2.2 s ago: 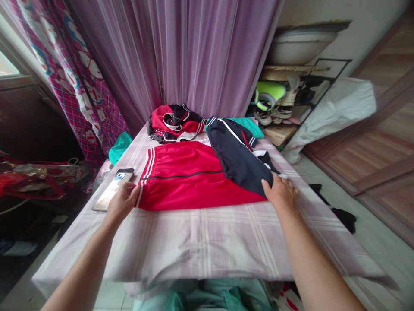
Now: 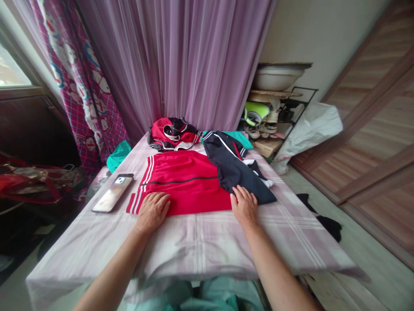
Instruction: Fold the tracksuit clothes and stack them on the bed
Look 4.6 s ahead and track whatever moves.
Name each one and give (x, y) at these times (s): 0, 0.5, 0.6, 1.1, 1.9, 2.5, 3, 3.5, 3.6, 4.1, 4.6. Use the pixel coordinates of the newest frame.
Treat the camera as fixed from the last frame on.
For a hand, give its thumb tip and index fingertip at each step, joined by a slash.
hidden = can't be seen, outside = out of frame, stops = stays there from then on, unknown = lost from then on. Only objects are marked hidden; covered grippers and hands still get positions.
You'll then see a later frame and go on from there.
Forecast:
red, navy and white tracksuit jacket: (202, 180) (202, 180) (202, 180) (202, 180) (203, 180) (205, 187) (207, 186) (206, 187) (207, 187) (213, 187) (209, 189)
left hand: (168, 202)/(171, 197) (172, 209)/(172, 202) (172, 209)/(171, 201) (173, 209)/(172, 199) (148, 211)/(160, 205) (147, 219)/(154, 213) (168, 203)/(166, 207) (186, 175)/(181, 179) (191, 168)/(189, 168) (230, 155)/(238, 153) (211, 142)/(211, 147)
right hand: (233, 195)/(232, 189) (244, 200)/(244, 194) (244, 200)/(244, 194) (244, 200)/(245, 194) (265, 201)/(252, 196) (270, 209)/(259, 207) (244, 190)/(239, 189) (253, 169)/(248, 168) (256, 169)/(251, 168) (257, 170)/(251, 170) (248, 173)/(247, 169)

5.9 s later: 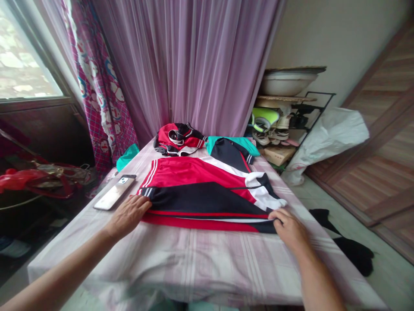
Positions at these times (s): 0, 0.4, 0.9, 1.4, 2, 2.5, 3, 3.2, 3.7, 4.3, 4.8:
left hand: (146, 206)/(151, 209) (143, 214)/(151, 212) (177, 207)/(177, 194) (178, 206)/(179, 194) (178, 205)/(179, 194) (171, 197)/(172, 188) (157, 195)/(156, 190) (150, 190)/(149, 185) (142, 198)/(139, 193) (144, 191)/(143, 183) (177, 206)/(178, 193)
right hand: (276, 221)/(268, 220) (278, 223)/(267, 222) (193, 196)/(194, 185) (222, 198)/(224, 188) (234, 192)/(235, 192) (240, 193)/(242, 194) (247, 197)/(249, 203) (246, 199)/(250, 204) (245, 210)/(253, 211) (254, 207)/(257, 203) (205, 204)/(206, 193)

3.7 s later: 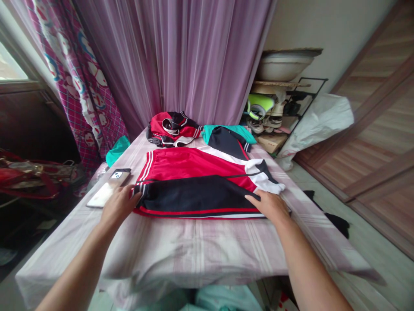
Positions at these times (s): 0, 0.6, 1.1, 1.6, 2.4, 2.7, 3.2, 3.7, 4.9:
red, navy and white tracksuit jacket: (206, 181) (205, 180) (203, 181) (202, 180) (204, 185) (206, 184) (201, 188) (202, 187) (205, 179)
left hand: (140, 192)/(136, 187) (142, 184)/(139, 176) (179, 197)/(178, 184) (178, 197)/(178, 184) (178, 199)/(177, 186) (176, 175)/(173, 180) (161, 152)/(160, 151) (158, 153)/(157, 154) (148, 155)/(148, 156)
right hand: (247, 196)/(254, 196) (255, 192)/(258, 189) (207, 193)/(207, 182) (248, 174)/(245, 174) (254, 158)/(257, 154) (234, 145)/(233, 143) (210, 145)/(210, 146) (210, 141)/(211, 142) (237, 133)/(236, 132)

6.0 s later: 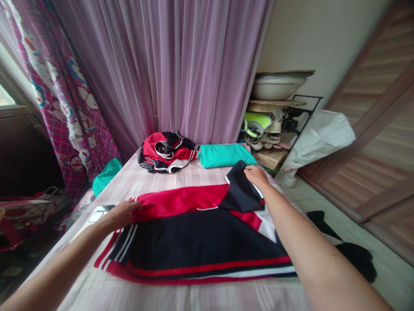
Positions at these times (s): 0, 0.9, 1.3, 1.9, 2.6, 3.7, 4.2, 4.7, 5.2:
left hand: (131, 216)/(142, 212) (132, 217)/(144, 213) (135, 207)/(139, 206) (144, 197)/(143, 197) (169, 206)/(167, 194) stops
right hand: (242, 170)/(243, 170) (261, 208)/(253, 210) (251, 185)/(251, 181) (256, 182)/(257, 181) (228, 189)/(230, 182) unknown

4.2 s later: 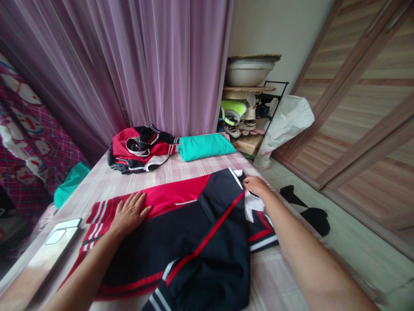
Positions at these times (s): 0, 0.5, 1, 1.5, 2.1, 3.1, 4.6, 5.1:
red, navy and white tracksuit jacket: (183, 227) (182, 226) (183, 227) (183, 227) (183, 227) (183, 227) (185, 237) (181, 228)
right hand: (240, 184)/(240, 186) (241, 184)/(242, 187) (239, 183)/(244, 190) (244, 191)/(249, 195) (222, 188)/(226, 181) (197, 191)/(197, 181) (239, 197)/(233, 196) (223, 183)/(224, 186)

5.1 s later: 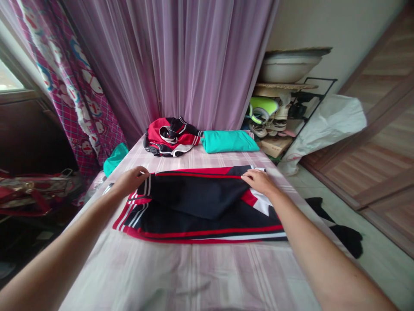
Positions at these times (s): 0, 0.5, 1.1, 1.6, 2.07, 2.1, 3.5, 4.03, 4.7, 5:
left hand: (148, 174)/(147, 176) (146, 177)/(144, 178) (164, 201)/(166, 190) (166, 185)/(164, 177) (167, 187)/(165, 177) (167, 187)/(165, 178) (168, 186)/(165, 178) (136, 194)/(139, 189) (130, 202)/(129, 205) (132, 201)/(130, 204)
right hand: (242, 176)/(242, 179) (232, 170)/(236, 174) (218, 182)/(218, 176) (199, 186)/(198, 178) (234, 178)/(236, 172) (232, 177)/(234, 170) (220, 197)/(221, 187) stops

